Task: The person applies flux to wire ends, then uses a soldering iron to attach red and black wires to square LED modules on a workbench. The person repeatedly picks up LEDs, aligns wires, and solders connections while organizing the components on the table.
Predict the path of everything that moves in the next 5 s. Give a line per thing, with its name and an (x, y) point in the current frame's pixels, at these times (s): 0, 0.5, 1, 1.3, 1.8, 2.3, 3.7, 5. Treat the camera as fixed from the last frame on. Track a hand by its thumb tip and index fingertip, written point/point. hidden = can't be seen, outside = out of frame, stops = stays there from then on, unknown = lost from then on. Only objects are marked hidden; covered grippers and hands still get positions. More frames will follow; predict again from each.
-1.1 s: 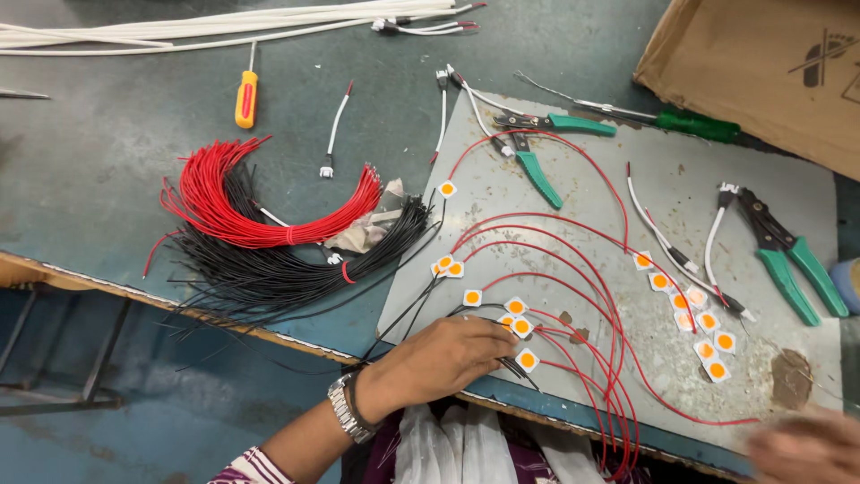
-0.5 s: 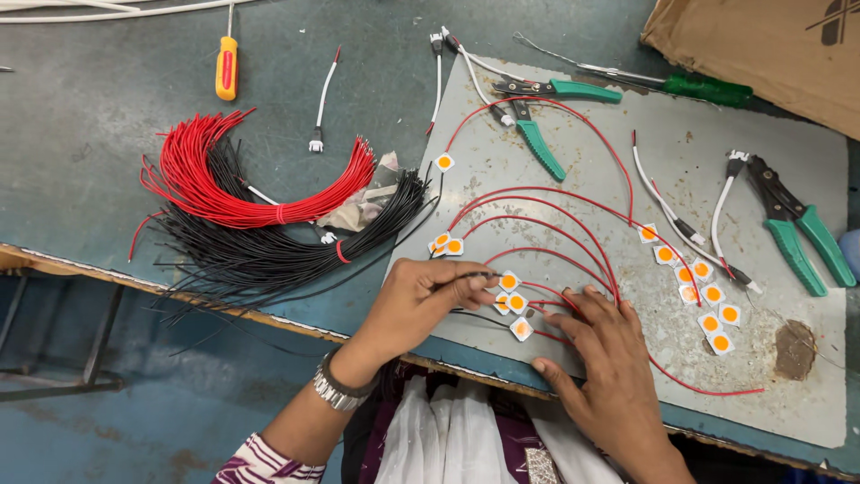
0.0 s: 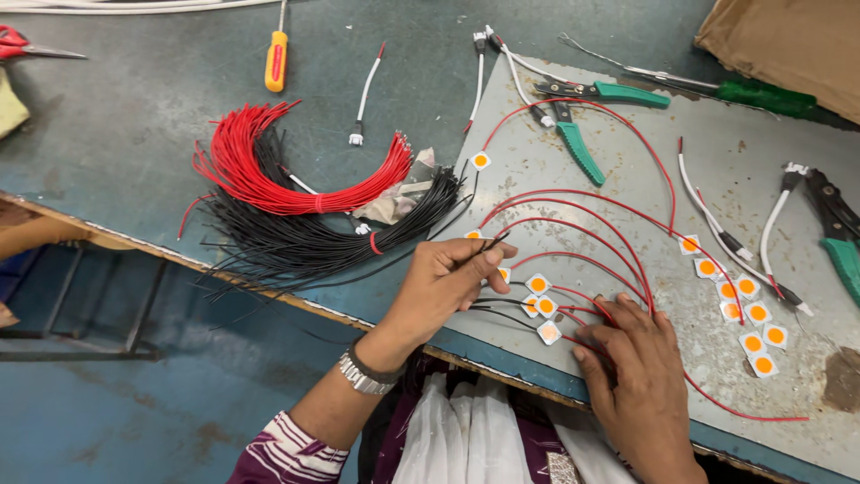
bunch of LED modules with red and black wires: (535, 298) (526, 290) (520, 285) (523, 282) (495, 274) (533, 289) (528, 285) (529, 295)
small bunch of black wires: (457, 266) (427, 273) (398, 272) (397, 264) (434, 282) (434, 271) hidden hidden
left hand: (494, 253)/(510, 254) (457, 251)/(473, 256) (408, 241)/(424, 248) (400, 235)/(415, 242) (458, 290)/(474, 264) (437, 233)/(451, 248) (450, 321)/(394, 251) (420, 367)/(408, 337)
right hand: (580, 352)/(590, 333) (511, 333)/(515, 322) (435, 324)/(436, 317) (426, 355)/(429, 339) (484, 279)/(485, 281) (520, 342)/(539, 225) (541, 335)/(579, 226) (544, 345)/(575, 248)

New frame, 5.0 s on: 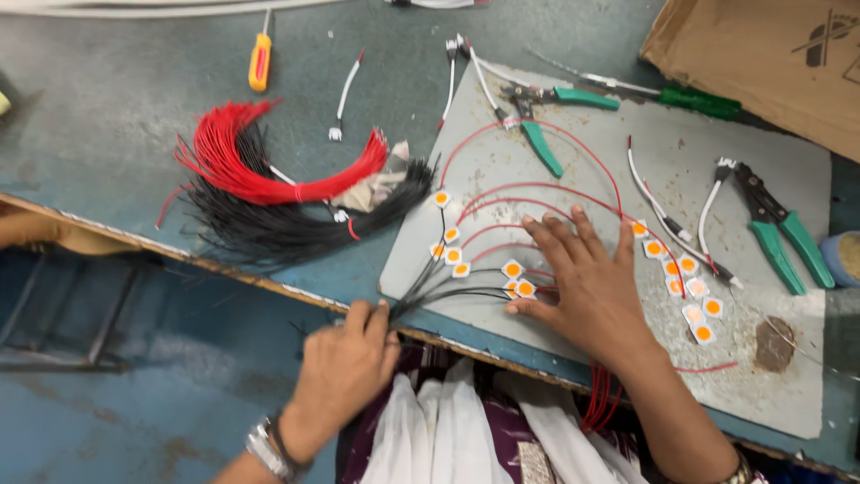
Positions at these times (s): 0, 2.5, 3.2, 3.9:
bunch of LED modules with red and black wires: (497, 276) (125, 62) stops
small bunch of black wires: hidden hidden (282, 245) (376, 294)
LED module with a single red wire: hidden (574, 320) (738, 260) (580, 286)
left hand: (393, 334)/(382, 307) outside (303, 259)/(301, 248) (438, 295)/(439, 278)
right hand: (506, 308)/(531, 218) (552, 266)/(549, 259) (787, 260)/(777, 249) (535, 268)/(543, 275)

